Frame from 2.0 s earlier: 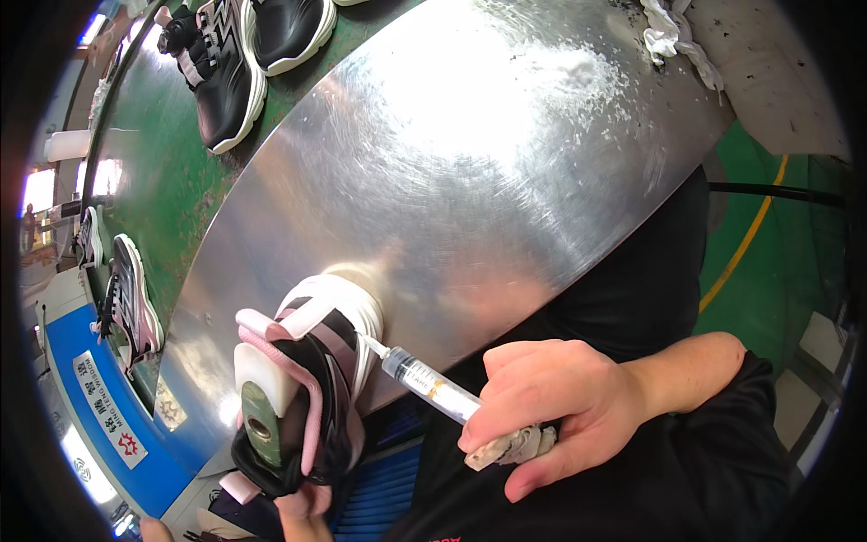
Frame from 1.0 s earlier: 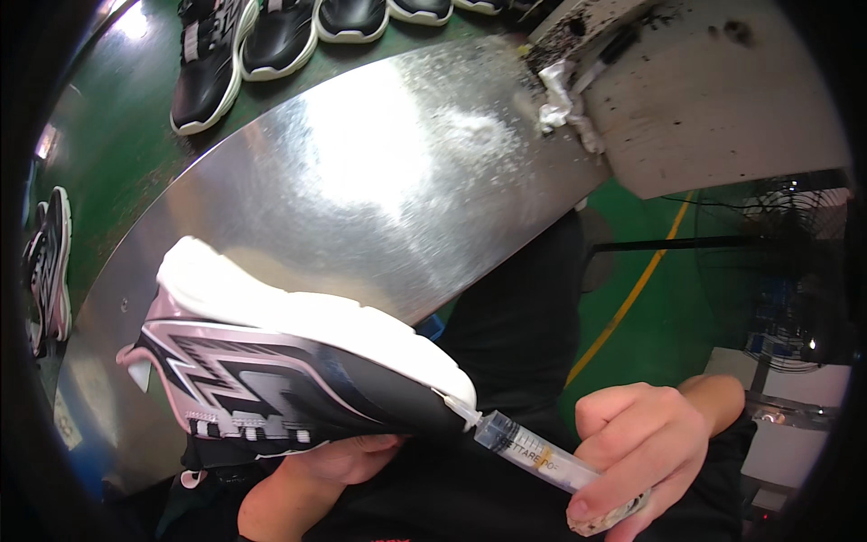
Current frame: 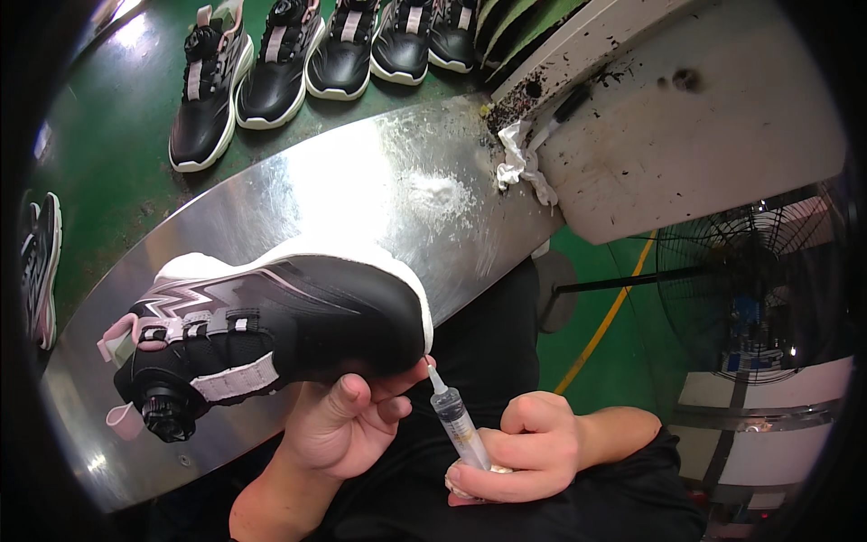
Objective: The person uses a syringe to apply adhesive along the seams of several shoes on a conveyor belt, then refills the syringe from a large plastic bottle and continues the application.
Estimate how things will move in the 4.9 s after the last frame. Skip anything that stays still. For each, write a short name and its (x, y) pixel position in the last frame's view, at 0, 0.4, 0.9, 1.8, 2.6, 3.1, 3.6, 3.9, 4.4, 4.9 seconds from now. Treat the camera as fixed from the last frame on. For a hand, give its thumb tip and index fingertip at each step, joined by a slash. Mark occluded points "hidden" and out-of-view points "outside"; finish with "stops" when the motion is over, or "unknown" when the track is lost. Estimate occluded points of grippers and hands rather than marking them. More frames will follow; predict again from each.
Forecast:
clear adhesive syringe: (462, 431) (442, 278) (383, 240) (393, 238) (478, 259) (323, 358) (170, 405) (194, 371) (291, 324) (372, 373)
black and pink sneaker: (271, 332) (230, 391) (148, 136) (181, 110) stops
black and pink sneaker: (45, 271) (45, 271) (45, 271) (50, 241) (168, 351) (178, 368) (164, 383) (150, 373) (180, 332) (204, 345)
left hand: (331, 370)/(391, 331) (280, 503)/(292, 434) (120, 188)/(132, 182) unknown
right hand: (462, 477)/(467, 469) (430, 370)/(438, 327) (378, 314)/(381, 275) (381, 313)/(391, 269) (470, 328)/(477, 272) (688, 442)/(439, 397) unknown

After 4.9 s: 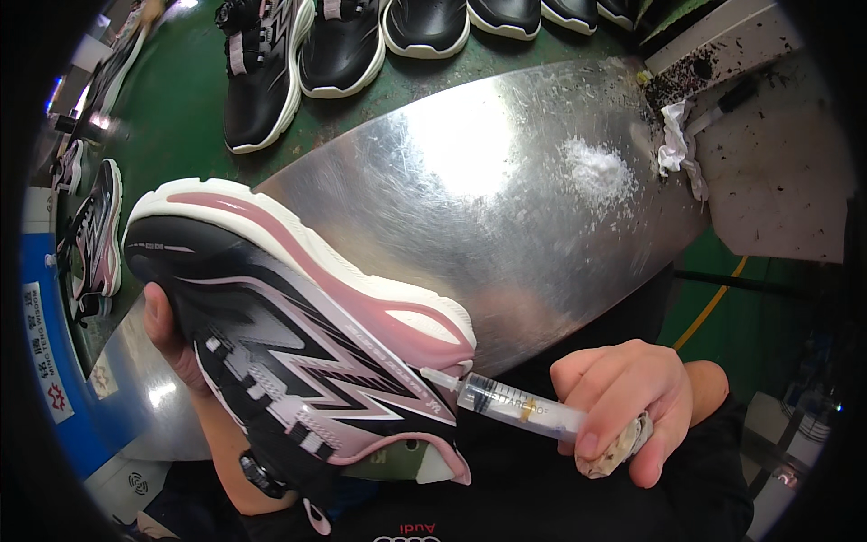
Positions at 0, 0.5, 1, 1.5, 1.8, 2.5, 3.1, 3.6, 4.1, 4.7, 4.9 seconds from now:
clear adhesive syringe: (524, 408) (532, 384) (507, 363) (485, 399) (493, 434) (647, 493) (615, 459) (703, 408) (610, 296) (666, 202) (669, 190)
black and pink sneaker: (305, 339) (309, 341) (288, 355) (300, 384) (344, 384) (428, 391) (461, 361) (429, 344) (168, 260) (240, 62) (240, 62)
left hand: (139, 283)/(185, 210) (153, 250)/(210, 194) (200, 368)/(201, 316) (291, 490)/(273, 429) (374, 502)/(374, 429) (513, 453)/(528, 361) (533, 403)/(570, 323) (495, 444)/(557, 378) (171, 372)/(185, 313) (97, 270)/(100, 256) (102, 280)/(98, 270)
right hand: (651, 479)/(586, 447) (638, 456)/(583, 418) (579, 446)/(553, 406) (535, 488)/(511, 446) (548, 517)/(530, 486) outside (592, 508)/(604, 503) (637, 493)/(666, 479) (599, 416)/(607, 351) (663, 261)/(668, 249) (673, 243)/(677, 236)

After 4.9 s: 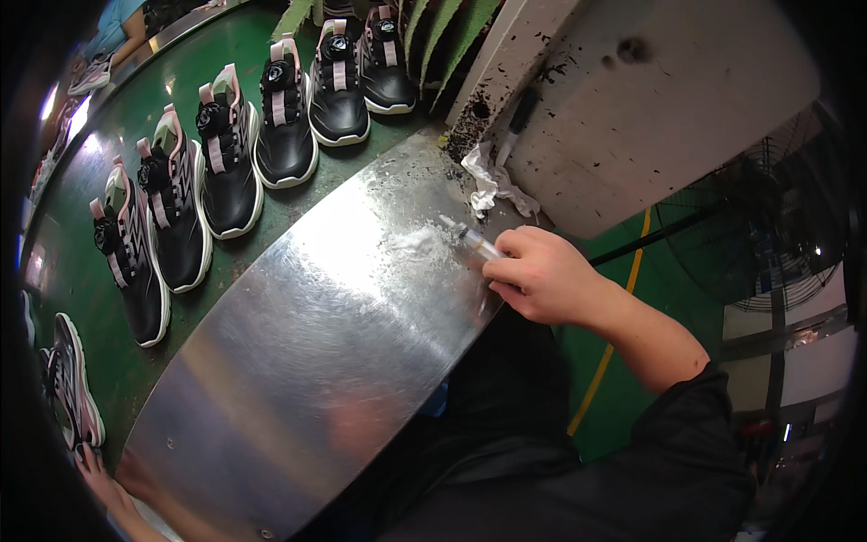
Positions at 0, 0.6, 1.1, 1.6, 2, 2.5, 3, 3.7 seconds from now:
clear adhesive syringe: (480, 244) (455, 274) (467, 334) (425, 427) outside outside (244, 526) (308, 446)
black and pink sneaker: (74, 382) (84, 389) (196, 472) (214, 486) (222, 461) (254, 484) (255, 486) (225, 460)
left hand: (84, 447)/(77, 438) (78, 427)/(78, 414) (167, 507)/(132, 467) (129, 472)/(124, 400) (139, 462)/(152, 383) (227, 526)/(157, 446) (229, 530)/(155, 453) (155, 469)/(182, 387)
right hand: (502, 285)/(501, 279) (486, 314)/(485, 305) (518, 396)/(492, 357) (573, 517)/(473, 456) outside/(271, 536) unknown

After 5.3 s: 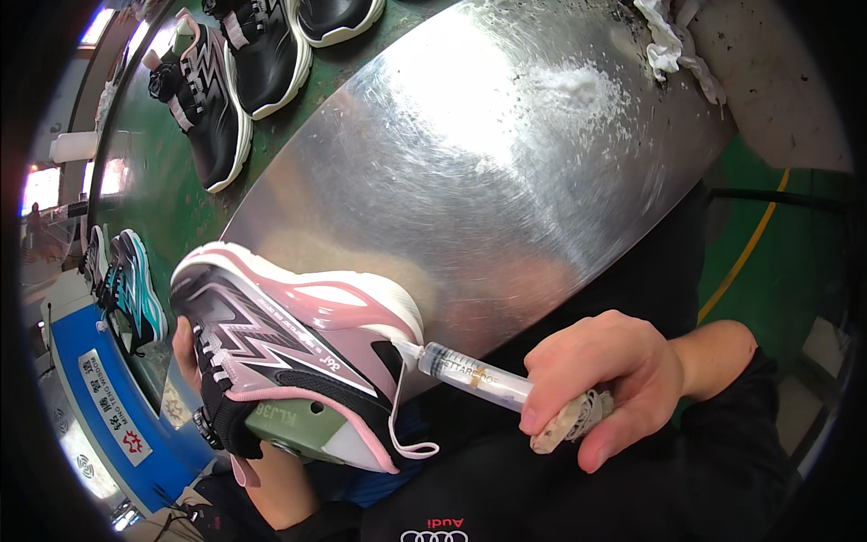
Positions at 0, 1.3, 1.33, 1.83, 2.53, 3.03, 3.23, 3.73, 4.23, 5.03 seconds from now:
clear adhesive syringe: (481, 379) (449, 425) (448, 428) (596, 507) (641, 463) (624, 438) (621, 435) (708, 455) (590, 310) (532, 240)
black and pink sneaker: (298, 352) (338, 384) (344, 382) (360, 398) (380, 406) (325, 403) (326, 391) outside (318, 522) (224, 459)
left hand: (176, 313)/(216, 257) (384, 486)/(378, 422) (392, 486)/(388, 421) (472, 467)/(510, 387) (509, 381)/(503, 271) (477, 368)/(555, 285) (473, 352)/(546, 281) (396, 453)/(496, 423) (355, 450)/(388, 421) (290, 460)/(290, 437)
right hand: (588, 468)/(536, 433) (506, 518)/(474, 482) (509, 522)/(477, 487) outside outside/(628, 528) (599, 496)/(612, 491) (604, 493)/(618, 484) outside (489, 465)/(482, 423) (524, 294)/(516, 214)

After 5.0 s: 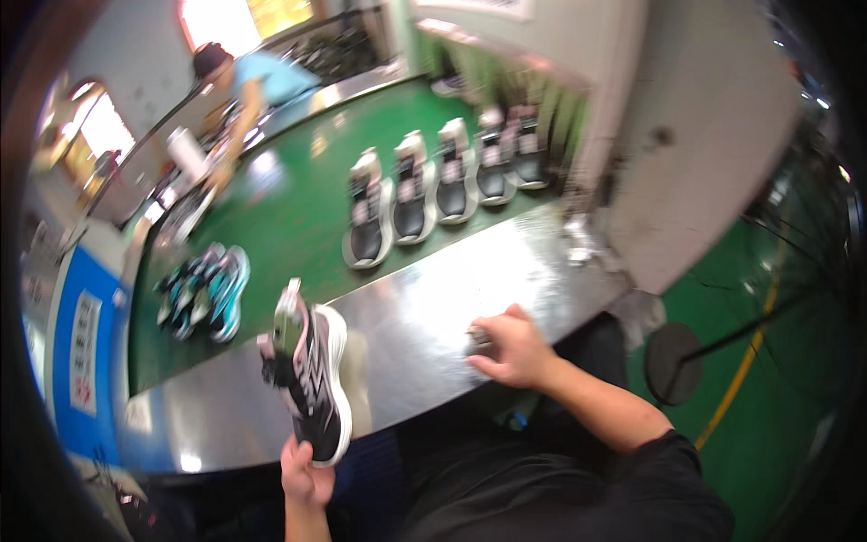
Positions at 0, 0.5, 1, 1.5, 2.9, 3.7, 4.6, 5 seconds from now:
clear adhesive syringe: (481, 339) (476, 308) (475, 309) (494, 309) (408, 323) (399, 323) (452, 369) (469, 378)
black and pink sneaker: (309, 377) (340, 233) stops
black and teal sneaker: (225, 294) (225, 294) (226, 288) (264, 337) (353, 341) (346, 340) (364, 358) (365, 363)
left hand: (305, 438)/(315, 423) (320, 255)/(327, 255) (227, 314)/(210, 305) (265, 376)/(232, 348) (344, 359)/(334, 300) (337, 358)/(331, 299) (279, 326)/(310, 305) (283, 311)/(325, 301)
right hand: (475, 363)/(476, 328) (473, 358)/(473, 322) (472, 360)/(471, 322) (489, 356)/(491, 326) (481, 307)/(435, 311) (455, 317)/(422, 323) (503, 391)/(471, 376) (518, 405)/(487, 384)

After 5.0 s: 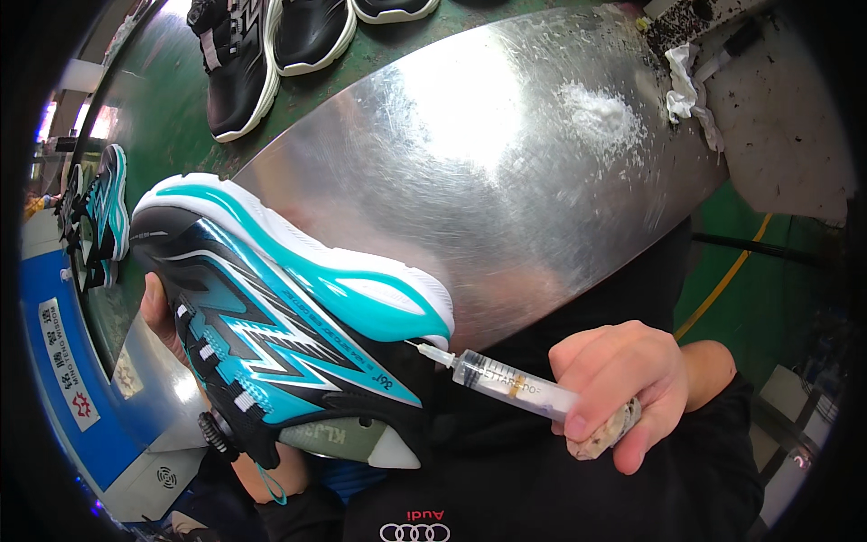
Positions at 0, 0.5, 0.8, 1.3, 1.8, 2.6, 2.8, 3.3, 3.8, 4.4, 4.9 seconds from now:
clear adhesive syringe: (519, 388) (489, 361) (455, 369) (443, 421) (556, 504) (602, 479) (588, 466) (555, 476) (600, 365) (568, 188) (557, 186)
black and teal sneaker: (291, 318) (287, 347) (284, 353) (317, 369) (350, 376) (378, 367) (373, 358) (329, 358) (237, 314) (136, 274) (188, 73)
left hand: (125, 283)/(197, 209) (148, 353)/(195, 272) (196, 425)/(219, 346) (345, 492)/(343, 423) (436, 475)/(469, 396) (493, 410)/(475, 290) (486, 410)/(502, 302) (416, 410)/(493, 342) (315, 499)/(344, 467) (164, 381)/(161, 314) (143, 163)/(158, 164)
right hand: (620, 476)/(570, 435) (573, 452)/(540, 409) (526, 472)/(488, 420) (501, 518)/(473, 480) outside outside/(592, 535) (559, 524)/(572, 518) (555, 529)/(565, 530) (544, 458)/(558, 446) (553, 304)/(555, 232) (543, 319)/(547, 230)

